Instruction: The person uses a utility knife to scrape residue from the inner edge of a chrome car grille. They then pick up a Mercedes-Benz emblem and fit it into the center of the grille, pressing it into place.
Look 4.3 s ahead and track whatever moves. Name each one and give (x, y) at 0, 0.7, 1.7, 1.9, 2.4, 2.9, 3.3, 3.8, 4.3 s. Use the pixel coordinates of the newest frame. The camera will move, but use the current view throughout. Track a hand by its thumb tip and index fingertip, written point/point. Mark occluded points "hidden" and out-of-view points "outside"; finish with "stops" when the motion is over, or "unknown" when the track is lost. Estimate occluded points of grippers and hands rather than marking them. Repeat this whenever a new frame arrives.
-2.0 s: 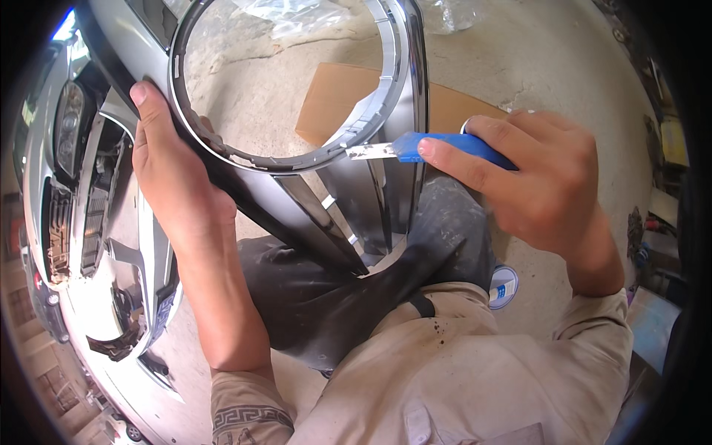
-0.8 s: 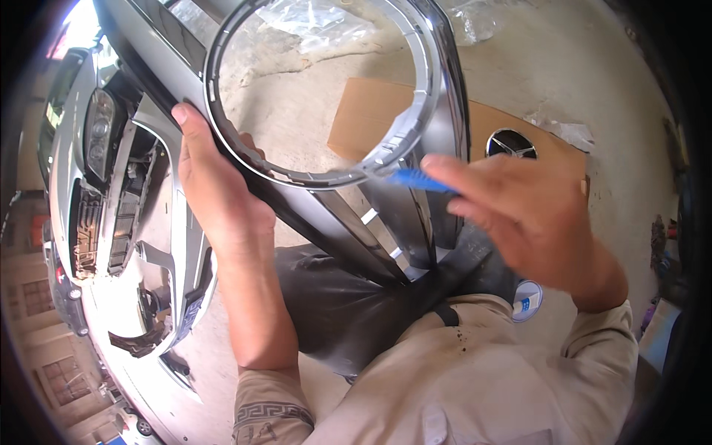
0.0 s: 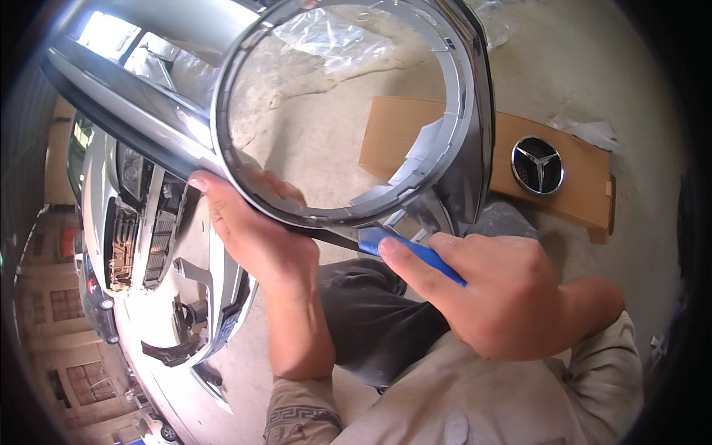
chrome car grille: (211, 125) (207, 109) (216, 101) (219, 100) (218, 97) stops
blue utility knife: (407, 250) (409, 227) (342, 163) (338, 165) (336, 164) (339, 166) (295, 204) (287, 226) (402, 134)
left hand: (192, 178)/(243, 176) (185, 175)/(237, 175) (198, 176)/(252, 174) (197, 175)/(251, 173) (193, 181)/(244, 172) (190, 187)/(242, 171) (181, 188)/(233, 164) (184, 184)/(237, 158) (195, 170)/(241, 169)
right hand: (445, 281)/(399, 246) (447, 268)/(426, 213) (367, 208)/(355, 109) (360, 205)/(348, 106) (367, 211)/(354, 107) (367, 213)/(347, 111) (311, 255)/(284, 121) (313, 272)/(290, 164) (436, 171)/(412, 85)

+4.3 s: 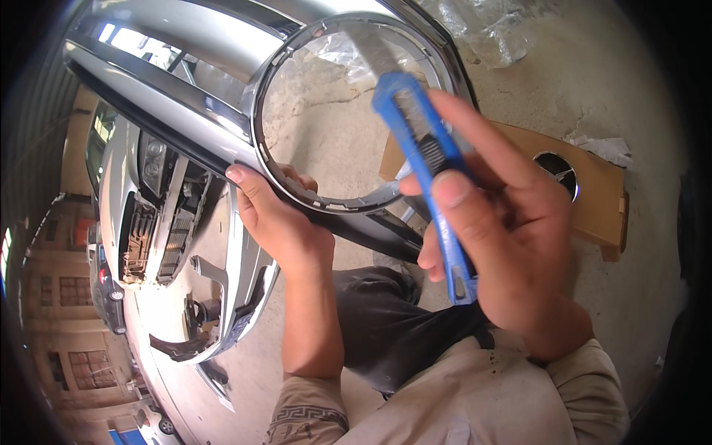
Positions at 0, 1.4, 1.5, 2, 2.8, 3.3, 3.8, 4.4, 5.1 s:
chrome car grille: (251, 98) (283, 93) (283, 92) (294, 87) (272, 99) (285, 101) (293, 106) (303, 119) (289, 118)
blue utility knife: (428, 150) (388, 144) (382, 133) (376, 70) (651, 98) (636, 84) outside (365, 35) (458, 54)
left hand: (228, 170)/(272, 172) (254, 176)/(297, 168) (256, 176)/(291, 164) (255, 173)/(291, 152) (238, 169)/(284, 168) (255, 153)/(295, 165) (259, 146)/(301, 164) (279, 138)/(311, 152) (261, 141)/(298, 155)
right hand: (457, 184)/(438, 105) (337, 113)/(332, 126) (328, 107)/(337, 119) (310, 100)/(341, 83) unknown

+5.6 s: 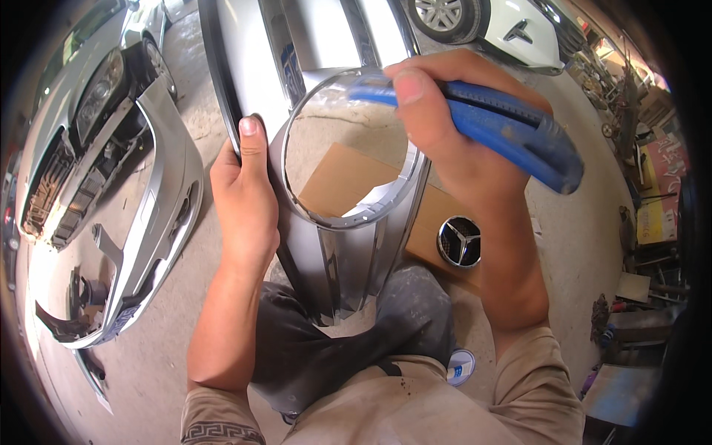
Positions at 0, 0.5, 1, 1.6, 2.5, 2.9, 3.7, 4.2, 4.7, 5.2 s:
chrome car grille: (284, 109) (284, 113) (279, 107) (262, 97) (280, 119) (276, 115) (261, 94) (258, 97) (225, 67) (216, 93)
blue utility knife: (467, 113) (448, 138) (510, 132) (381, 268) (413, 230) (385, 278) (366, 299) (463, 304) (501, 266) (525, 247)
left hand: (245, 119)/(271, 142) (247, 119)/(270, 138) (243, 116)/(265, 147) (221, 117)/(255, 146) (242, 120)/(276, 147) (239, 124)/(267, 147) (206, 134)/(256, 168) (205, 131)/(248, 155) (183, 127)/(221, 149) (190, 126)/(224, 151)
right hand: (391, 91)/(395, 80) (379, 112)/(377, 94) (503, 109)/(478, 86) (373, 268)/(372, 242) (396, 256)/(387, 205) (377, 285)/(365, 253) (370, 305)/(355, 298) (457, 317)/(475, 309) (502, 266)/(506, 251) (521, 241)/(525, 232)

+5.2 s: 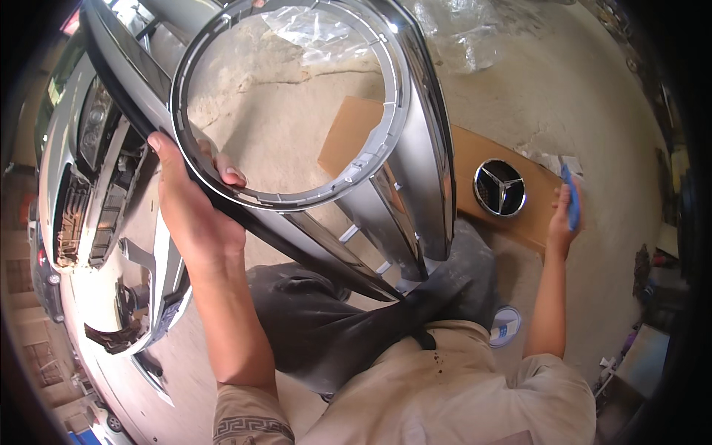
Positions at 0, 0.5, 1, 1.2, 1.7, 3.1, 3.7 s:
chrome car grille: (167, 91) (199, 92) (188, 82) (190, 81) (196, 82) (218, 85) (214, 86)
blue utility knife: (571, 196) (507, 284) (462, 288) (465, 288) (484, 277) (533, 238) (485, 280)
left hand: (151, 134)/(195, 146) (171, 126)/(227, 142) (160, 139)/(225, 157) (160, 140)/(228, 159) (164, 139)/(227, 140) (190, 119)/(239, 143) (180, 125)/(238, 147)
right hand: (567, 189)/(570, 178) (513, 334)/(534, 302) (447, 324)/(457, 308) (449, 320)/(453, 305) (468, 305)/(466, 292) (548, 275)/(551, 237) (467, 299)/(466, 289)

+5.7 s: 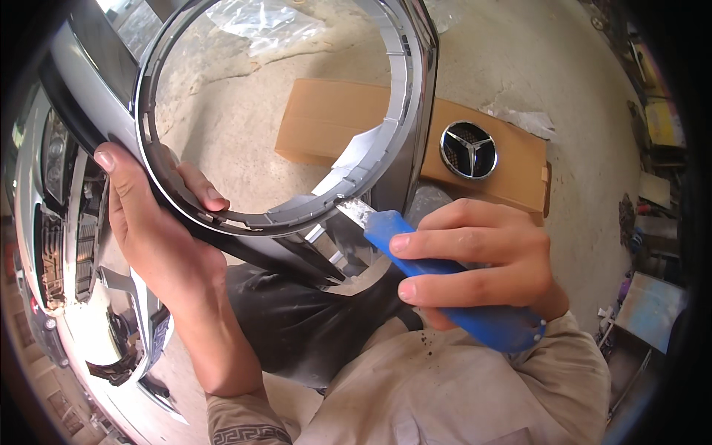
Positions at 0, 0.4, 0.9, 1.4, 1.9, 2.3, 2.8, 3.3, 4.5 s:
chrome car grille: (131, 95) (135, 90) (150, 38) (145, 42) (141, 55) (142, 60) (136, 62) (138, 63) (164, 35)
blue utility knife: (436, 270) (512, 202) (543, 186) (532, 182) (529, 155) (516, 180) (514, 177) (510, 181) (544, 181)
left hand: (98, 145)/(160, 165) (104, 145)/(159, 147) (101, 151)/(143, 156) (102, 146)/(146, 153) (105, 143)/(154, 155) (107, 142)/(157, 149) (106, 142)/(149, 146) (106, 143)/(152, 146) (103, 147)/(148, 155)
right hand: (422, 297)/(416, 284) (514, 290)/(534, 248) (561, 192)/(558, 149) (520, 175)/(534, 141) (527, 146)/(530, 117) (511, 153)/(515, 140) (497, 155)/(510, 132) (507, 158)/(505, 145) (534, 159)/(554, 142)

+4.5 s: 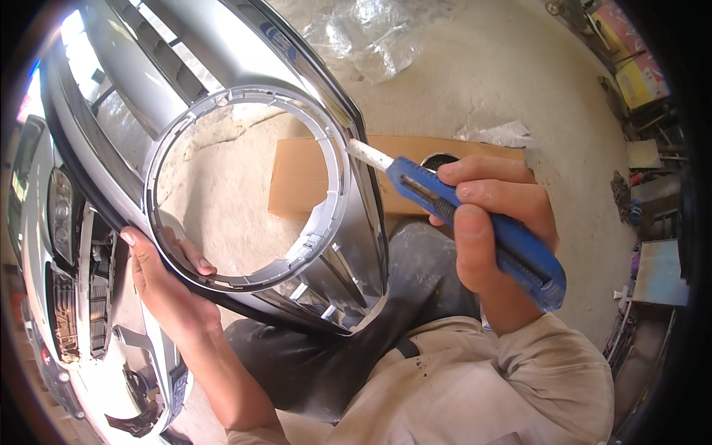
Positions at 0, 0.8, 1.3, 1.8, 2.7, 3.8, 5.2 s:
chrome car grille: (156, 136) (150, 163) (156, 162) (125, 161) (161, 156) (164, 158) (168, 165)
blue utility knife: (462, 214) (426, 74) (461, 142) (478, 198) (442, 107) (524, 128) outside
right hand: (449, 198)/(466, 177) (417, 110)/(387, 72) (418, 133)/(421, 123) (491, 171)/(484, 161) (435, 160)/(444, 97) (593, 150)/(571, 66) outside

